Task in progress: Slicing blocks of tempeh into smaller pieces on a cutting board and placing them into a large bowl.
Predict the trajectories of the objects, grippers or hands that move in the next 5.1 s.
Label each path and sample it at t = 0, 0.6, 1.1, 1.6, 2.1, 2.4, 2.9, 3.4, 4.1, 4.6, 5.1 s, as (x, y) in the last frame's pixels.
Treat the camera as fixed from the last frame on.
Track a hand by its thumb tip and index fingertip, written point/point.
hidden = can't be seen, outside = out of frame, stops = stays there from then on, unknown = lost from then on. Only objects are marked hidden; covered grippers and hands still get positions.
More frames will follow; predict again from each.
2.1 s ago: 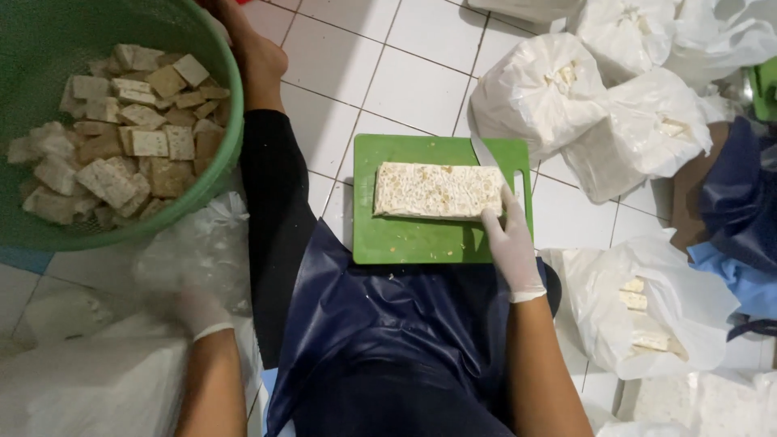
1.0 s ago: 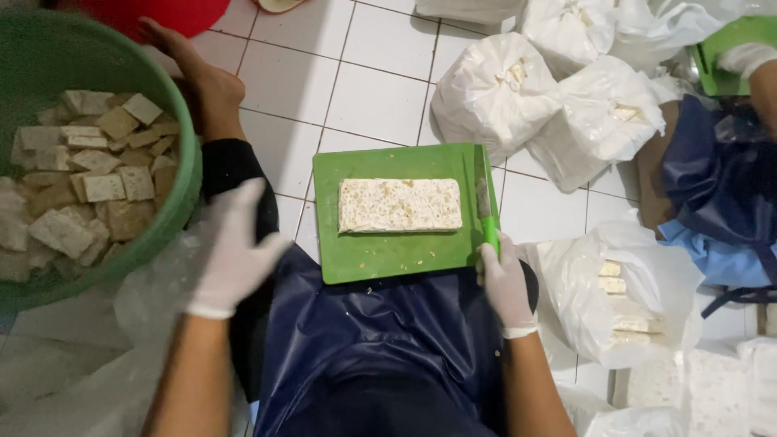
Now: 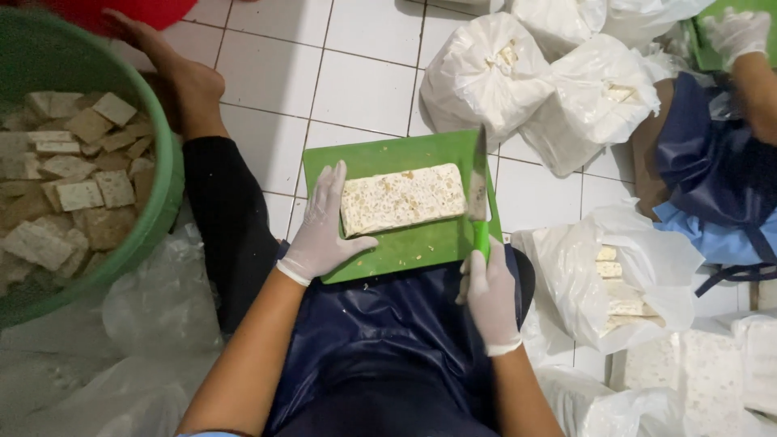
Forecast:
green-handled knife: (480, 200) (423, 215) (419, 211) (418, 217) (416, 217) (414, 218) (535, 236) (515, 231) (459, 211) (454, 212) (452, 209)
tempeh block: (403, 200) (409, 201) (410, 199) (417, 202) (419, 200) (362, 201) (458, 194) (450, 198) (444, 194) stops
left hand: (377, 245)/(342, 162) (374, 244)/(347, 170) (376, 243)/(350, 170) (390, 245)/(373, 159) (385, 240)/(375, 161) (368, 233)/(329, 154) (452, 225)/(442, 138) (449, 232)/(435, 143) (440, 227)/(405, 154) (447, 211)/(410, 157) (445, 213)/(416, 160)
right hand: (477, 255)/(476, 241) (434, 270)/(439, 243) (425, 268)/(433, 245) (427, 275)/(437, 271) (425, 268)/(436, 267) (433, 270)/(437, 263) (529, 293)/(517, 279) (513, 289)/(504, 277) (465, 266)/(470, 245) (462, 267)/(470, 245) (460, 269)/(472, 267)

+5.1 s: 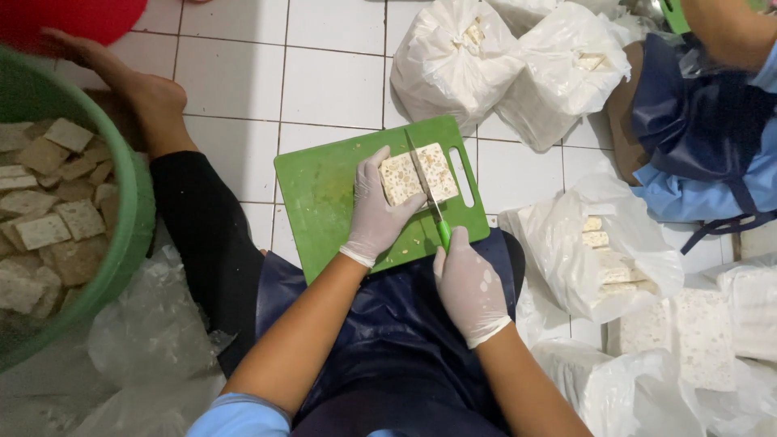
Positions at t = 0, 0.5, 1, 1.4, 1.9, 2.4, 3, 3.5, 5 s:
green-handled knife: (429, 193) (429, 216) (427, 210) (422, 199) (391, 203) (387, 202) (388, 207) (381, 204) (349, 221)
tempeh block: (418, 176) (406, 192) (395, 215) (374, 196) (374, 195) (374, 194) (374, 193) (357, 200) (328, 216)
left hand: (422, 198)/(387, 148) (396, 183)/(396, 160) (389, 249)/(375, 169) (378, 220)/(349, 163) (389, 212)/(358, 174) (387, 208)/(359, 182) (388, 206)/(360, 185) (372, 224)/(353, 175) (346, 222)/(320, 202)
right hand: (443, 252)/(455, 248) (438, 256)/(447, 255) (438, 245)/(449, 240) (437, 251)/(445, 244) (409, 257)/(414, 234) (408, 257)/(414, 241) (407, 255)/(418, 253) (400, 252)/(413, 249) (379, 267)/(388, 266)

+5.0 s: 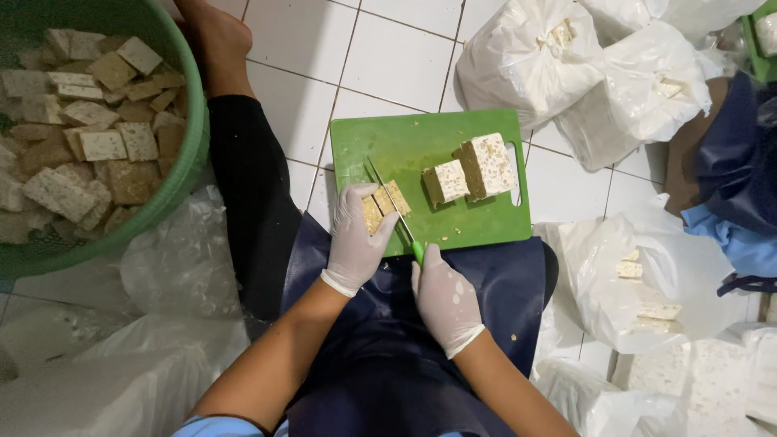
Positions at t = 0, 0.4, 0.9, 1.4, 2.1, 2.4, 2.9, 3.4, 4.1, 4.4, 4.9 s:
green-handled knife: (397, 214) (398, 207) (426, 213) (418, 208) (409, 217) (409, 218) (407, 215) (410, 223) (498, 218) (495, 210) (492, 211)
tempeh block: (382, 206) (385, 203) (412, 194) (407, 196) (410, 195) (409, 197) (410, 197) (411, 197) (420, 198) (381, 196) (101, 78)
left hand: (399, 216)/(378, 191) (404, 227)/(381, 182) (416, 216)/(408, 176) (400, 211)/(379, 168) (397, 213)/(381, 190) (395, 211)/(380, 191) (395, 214)/(381, 196) (403, 212)/(383, 194) (433, 216)/(419, 175) (403, 209)/(383, 176) (139, 73)/(41, 37)
right hand: (418, 267)/(428, 267) (417, 259)/(431, 260) (436, 255)/(451, 257) (428, 266)/(442, 262) (426, 271)/(437, 261) (425, 273)/(436, 261) (428, 274)/(443, 269) (423, 273)/(438, 271) (498, 283)/(496, 269) (494, 278)/(494, 262) (493, 279)/(494, 258)

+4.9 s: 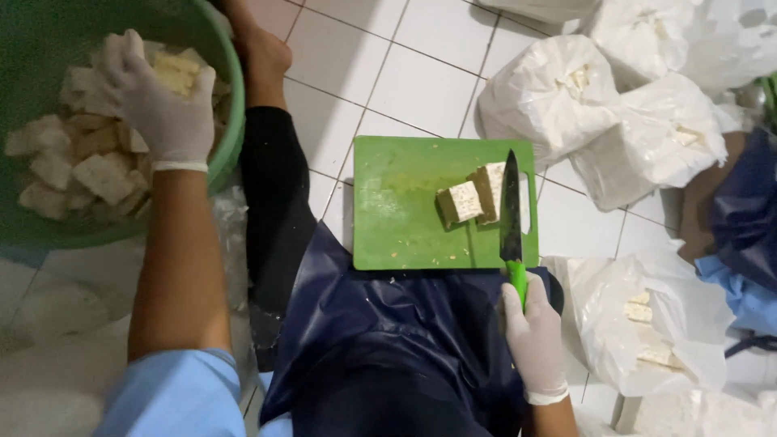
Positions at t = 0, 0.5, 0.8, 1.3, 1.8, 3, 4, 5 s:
green-handled knife: (512, 228) (524, 232) (491, 239) (458, 227) (448, 225) (431, 223) (479, 212) (532, 234)
small tempeh chunk: (459, 204) (468, 203) (445, 207) (431, 209) (435, 211) (431, 207) (437, 210) hidden
left hand: (207, 72)/(134, 33) (477, 222)/(463, 177) (446, 225)/(442, 181) (442, 224)/(431, 191) (447, 225)/(434, 199) (419, 220)/(407, 204) (454, 245)/(444, 177) (272, 64)/(251, 31)
right hand: (507, 294)/(510, 274) (513, 297)/(520, 282) (492, 300)/(500, 284) (465, 286)/(477, 271) (455, 277)/(466, 282) (444, 281)/(457, 278) (479, 272)/(480, 274) (520, 297)/(508, 286)

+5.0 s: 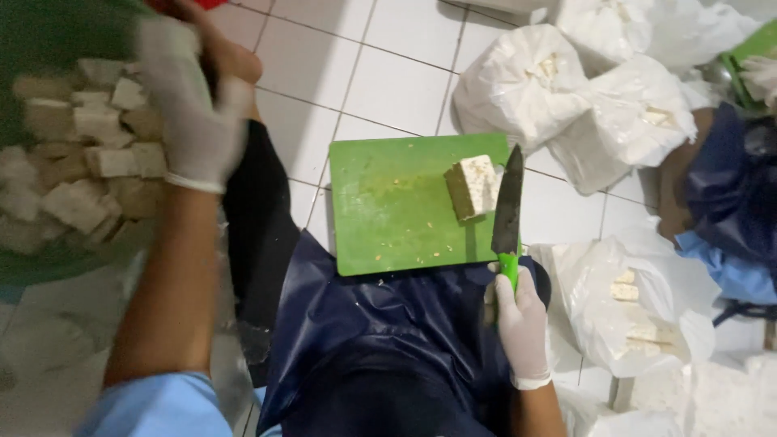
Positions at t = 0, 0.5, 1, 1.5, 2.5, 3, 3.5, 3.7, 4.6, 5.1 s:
green-handled knife: (509, 218) (524, 246) (504, 214) (480, 201) (463, 217) (440, 212) (436, 212) (433, 211) (435, 225) (408, 219)
thick tempeh piece: (474, 187) (475, 189) (466, 188) (461, 186) (448, 190) (414, 206) (409, 204) (408, 203) stops
left hand: (230, 68)/(203, 35) (488, 148)/(489, 130) (445, 214)/(428, 167) (468, 198)/(448, 175) (465, 201)/(450, 180) (401, 226)/(406, 189) (425, 207)/(409, 192) (424, 208)/(407, 194) (402, 205)/(395, 182) (397, 214)/(380, 195)
right hand: (503, 282)/(490, 271) (518, 291)/(510, 299) (493, 254)/(502, 253) (482, 255)/(492, 259) (467, 258)/(477, 258) (448, 267)/(458, 265) (446, 270)/(457, 262) (445, 267)/(457, 263) (445, 286)/(455, 282) (420, 270)/(433, 272)

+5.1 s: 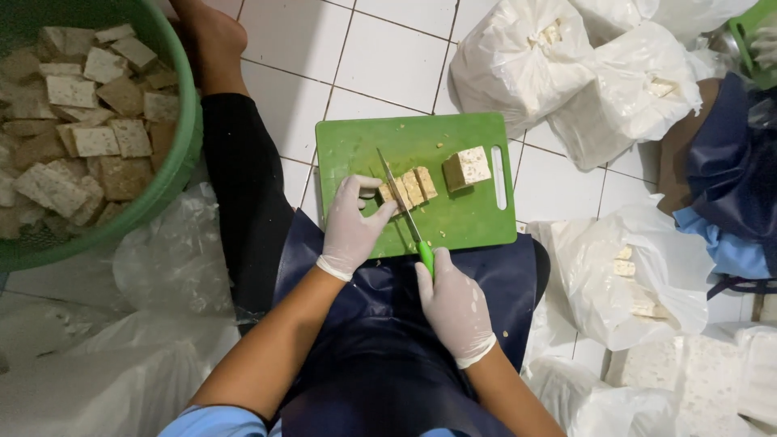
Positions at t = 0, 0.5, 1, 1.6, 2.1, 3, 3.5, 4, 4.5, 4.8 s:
green-handled knife: (407, 212) (401, 209) (437, 205) (498, 202) (505, 203) (465, 217) (456, 208) (442, 194) (445, 204) (433, 205)
thick tempeh piece: (408, 189) (408, 190) (407, 196) (330, 152) hidden hidden hidden hidden hidden hidden
small tempeh chunk: (466, 169) (466, 169) (466, 169) (466, 169) (466, 169) (432, 188) stops
left hand: (396, 206)/(378, 187) (397, 206)/(380, 190) (425, 227)/(400, 161) (352, 167)/(328, 125) (268, 99)/(246, 45) (439, 211)/(435, 167) (445, 199)/(432, 172) (447, 199)/(432, 173) (432, 211)/(413, 169) (425, 204)/(404, 177)
right hand: (419, 266)/(433, 267) (413, 257)/(427, 260) (446, 267)/(455, 264) (499, 270)/(499, 258) (504, 269)/(500, 256) (467, 270)/(476, 264) (463, 262)/(475, 260) (448, 239)/(460, 240) (452, 261)/(464, 265) (443, 261)/(456, 260)

